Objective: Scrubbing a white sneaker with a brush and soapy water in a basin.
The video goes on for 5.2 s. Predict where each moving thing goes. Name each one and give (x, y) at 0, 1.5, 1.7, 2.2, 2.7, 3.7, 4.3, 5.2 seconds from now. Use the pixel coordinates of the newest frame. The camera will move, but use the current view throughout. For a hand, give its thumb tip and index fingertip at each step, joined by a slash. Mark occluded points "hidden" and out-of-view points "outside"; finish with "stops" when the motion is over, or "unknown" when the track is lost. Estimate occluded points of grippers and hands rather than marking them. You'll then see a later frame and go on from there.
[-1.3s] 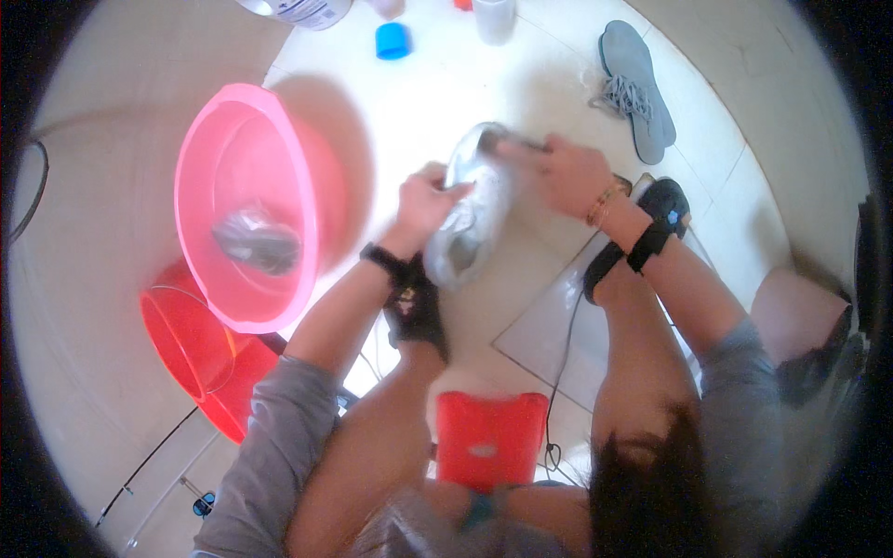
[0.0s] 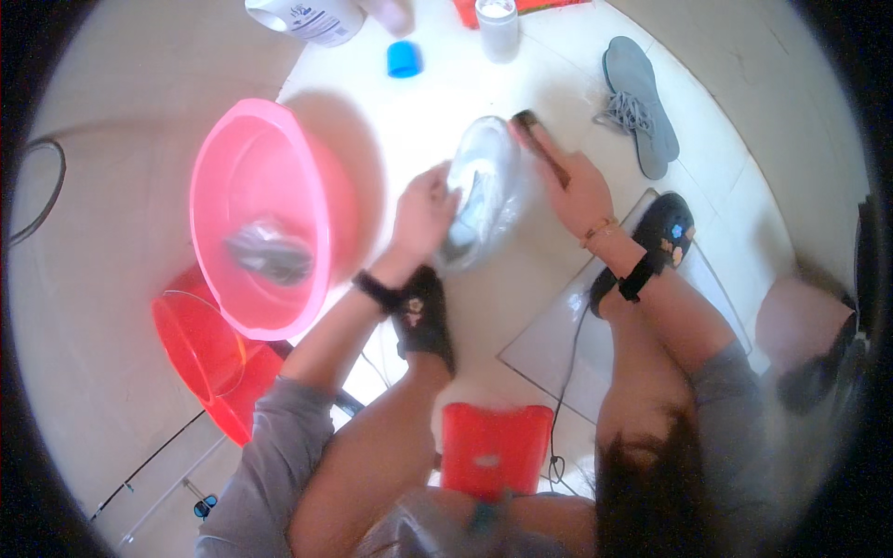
white sneaker: (479, 195) (486, 190) (479, 193) (480, 191) (482, 189) (486, 190) (480, 187) (461, 191)
wooden scrub brush with red bristles: (550, 158) (525, 158) (516, 182) (523, 186) (506, 160) (523, 165) (507, 154) (489, 178)
left hand: (460, 189)/(450, 173) (496, 226)/(491, 196) (492, 229)/(491, 205) (494, 221)/(495, 198) (493, 219)/(493, 200) (501, 222)/(499, 204) (487, 217)/(495, 200) (473, 211)/(474, 199)
right hand: (538, 164)/(534, 129) (516, 177)/(498, 139) (520, 192)/(495, 156) (519, 196)/(496, 163) (495, 178)/(480, 138) (515, 179)/(504, 142) (495, 184)/(489, 136) (474, 208)/(468, 155)

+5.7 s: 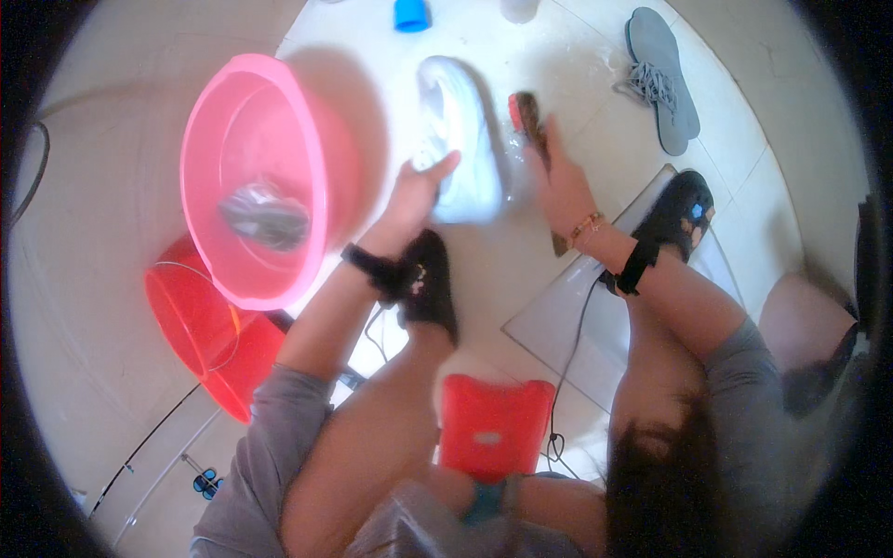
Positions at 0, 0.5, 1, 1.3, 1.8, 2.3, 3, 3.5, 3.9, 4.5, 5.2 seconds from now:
white sneaker: (459, 142) (479, 128) (493, 145) (496, 136) (474, 143) (461, 145) (464, 148) (464, 147) (450, 153) (465, 153) (456, 154)
wooden scrub brush with red bristles: (539, 156) (544, 156) (554, 154) (552, 150) (561, 175) (536, 161) (540, 184) (539, 168) (519, 178) (544, 171) (559, 164)
left hand: (462, 150)/(454, 146) (476, 116)/(477, 110) (496, 149)/(491, 135) (507, 157)/(496, 137) (535, 139)/(518, 143) (513, 143)/(506, 146) (512, 149)/(504, 148) (517, 145)/(503, 150) (506, 150)/(497, 153) (500, 153)/(496, 157) (492, 160)/(491, 155)
right hand: (527, 148)/(556, 116) (537, 116)/(529, 123) (548, 100)/(532, 120) (551, 107)/(544, 113) (550, 147)/(562, 112) (531, 123)/(539, 96) (532, 142)/(544, 119) (532, 130)/(535, 107) (516, 150)/(522, 119) (536, 141)/(541, 116) (550, 140)/(565, 105)

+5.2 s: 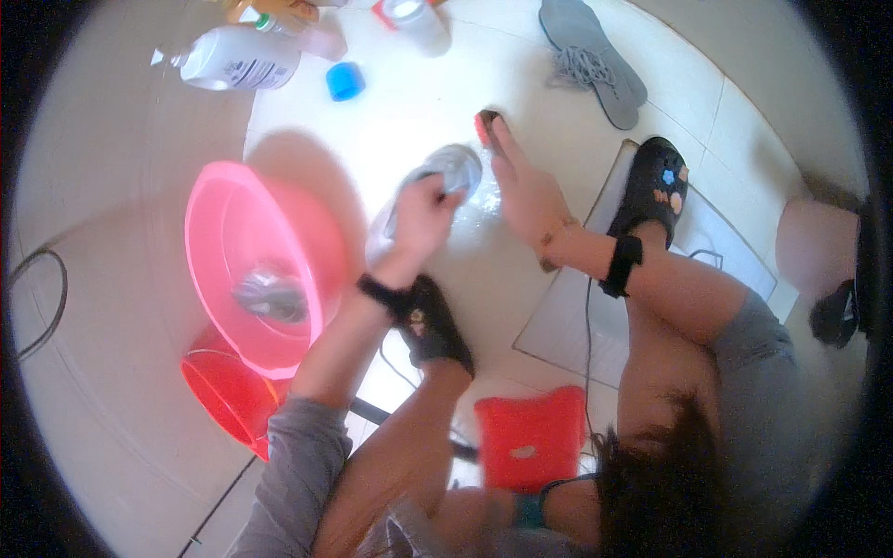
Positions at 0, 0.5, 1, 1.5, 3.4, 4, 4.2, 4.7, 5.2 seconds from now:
wooden scrub brush with red bristles: (512, 179) (483, 213) (485, 191) (492, 202) (479, 210) (474, 180) (485, 194) (497, 186) (497, 192)
left hand: (455, 192)/(454, 188) (459, 184)/(452, 191) (465, 175)/(461, 187) (459, 185)/(455, 189) (457, 177)/(457, 179) (459, 172)/(456, 182) (458, 175)/(455, 183) stops
right hand: (495, 160)/(501, 120) (463, 183)/(461, 147) (462, 179)/(466, 141) (472, 182)/(474, 145) (458, 186)/(463, 144) (446, 159)/(448, 124) (456, 171)/(457, 134) (473, 159)/(476, 127) (472, 166)/(472, 127)

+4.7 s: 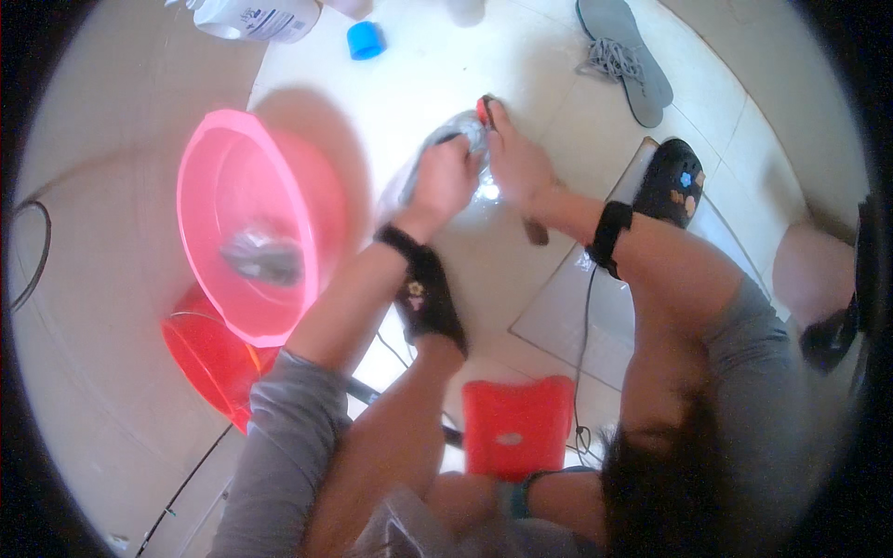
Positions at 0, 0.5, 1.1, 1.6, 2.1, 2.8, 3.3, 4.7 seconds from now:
white sneaker: (430, 163) (429, 166) (431, 165) (435, 166) (423, 174) (444, 164) (454, 175) (449, 185)
wooden scrub brush with red bristles: (512, 165) (513, 170) (516, 169) (528, 168) (497, 184) (542, 146) (520, 158) (547, 175)
left hand: (472, 154)/(464, 155) (470, 153)/(459, 158) (475, 153)/(468, 157) (472, 156)/(467, 157) (474, 150)/(467, 157) (447, 192)/(451, 171) (396, 159)/(429, 180) (486, 164)/(484, 182)
right hand: (491, 134)/(495, 102) (492, 140)/(493, 101) (490, 144)/(495, 107) (504, 139)/(511, 105) (470, 149)/(475, 110) (524, 118)/(530, 84) (485, 142)/(497, 95) (515, 164)/(529, 125)

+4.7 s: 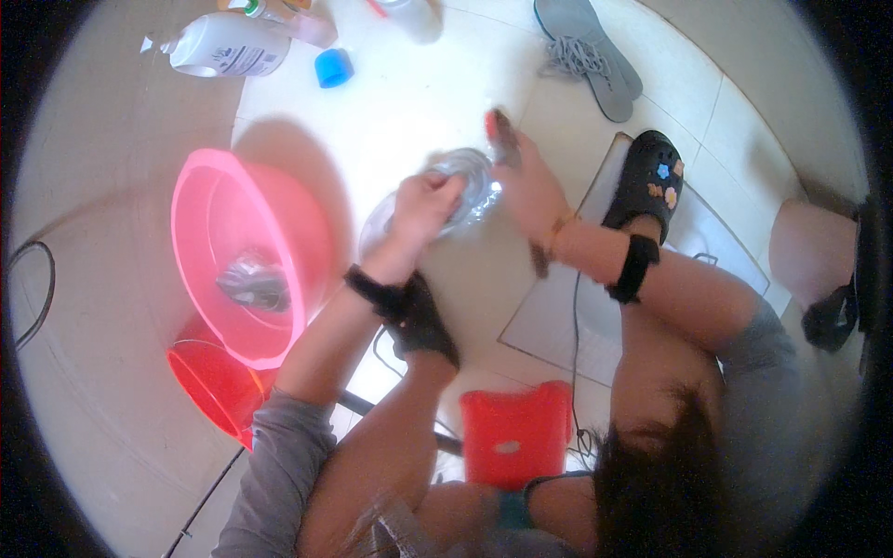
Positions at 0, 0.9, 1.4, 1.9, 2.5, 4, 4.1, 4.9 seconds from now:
white sneaker: (426, 199) (418, 208) (421, 201) (418, 190) (409, 199) (408, 199) (404, 199) (400, 174)
wooden scrub brush with red bristles: (518, 181) (514, 206) (498, 184) (480, 146) (499, 193) (476, 165) (479, 171) (477, 151)
left hand: (460, 176)/(459, 194) (472, 185)/(464, 190) (471, 195)/(471, 190) (476, 195)/(478, 190) (461, 199)/(465, 191) (462, 195)/(463, 184) (460, 195)/(462, 186) (434, 153)/(428, 141)
right hand: (484, 174)/(497, 133) (484, 193)/(486, 149) (480, 198)/(464, 157) (475, 160)/(457, 122) (478, 204)/(465, 165) (466, 190)/(440, 149) (464, 191)/(438, 151) (475, 143)/(486, 90)

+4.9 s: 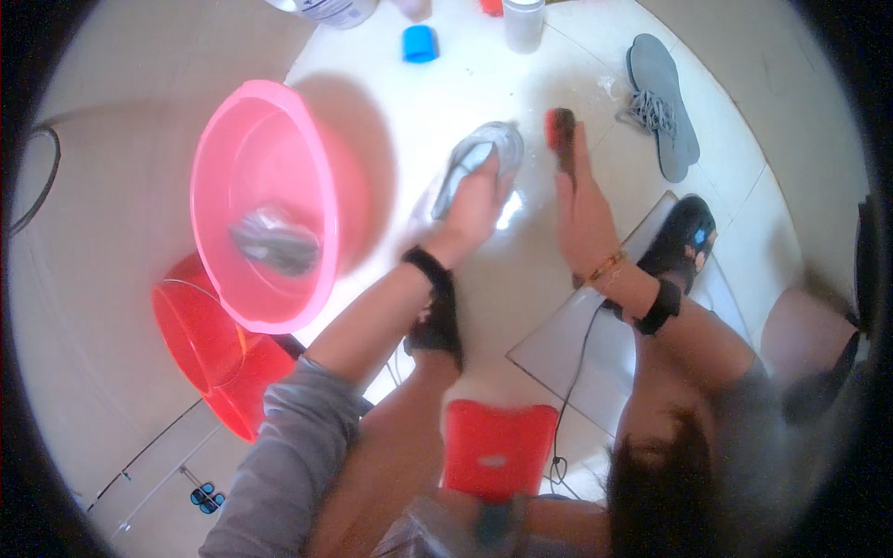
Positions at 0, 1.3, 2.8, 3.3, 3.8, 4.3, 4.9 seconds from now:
white sneaker: (467, 177) (479, 167) (482, 168) (481, 173) (482, 178) (484, 169) (483, 169)
wooden scrub brush with red bristles: (567, 181) (522, 168) (568, 150) stops
translucent plastic cup: (523, 24) (523, 24) (574, 7) (540, 154) (538, 163) (543, 150) (560, 22)
right hand: (562, 172)/(588, 124) (512, 167)/(530, 114) (527, 16)/outside (533, 180)/(546, 133) (538, 190)/(545, 145) (534, 172)/(549, 123) (533, 34)/(559, 4)

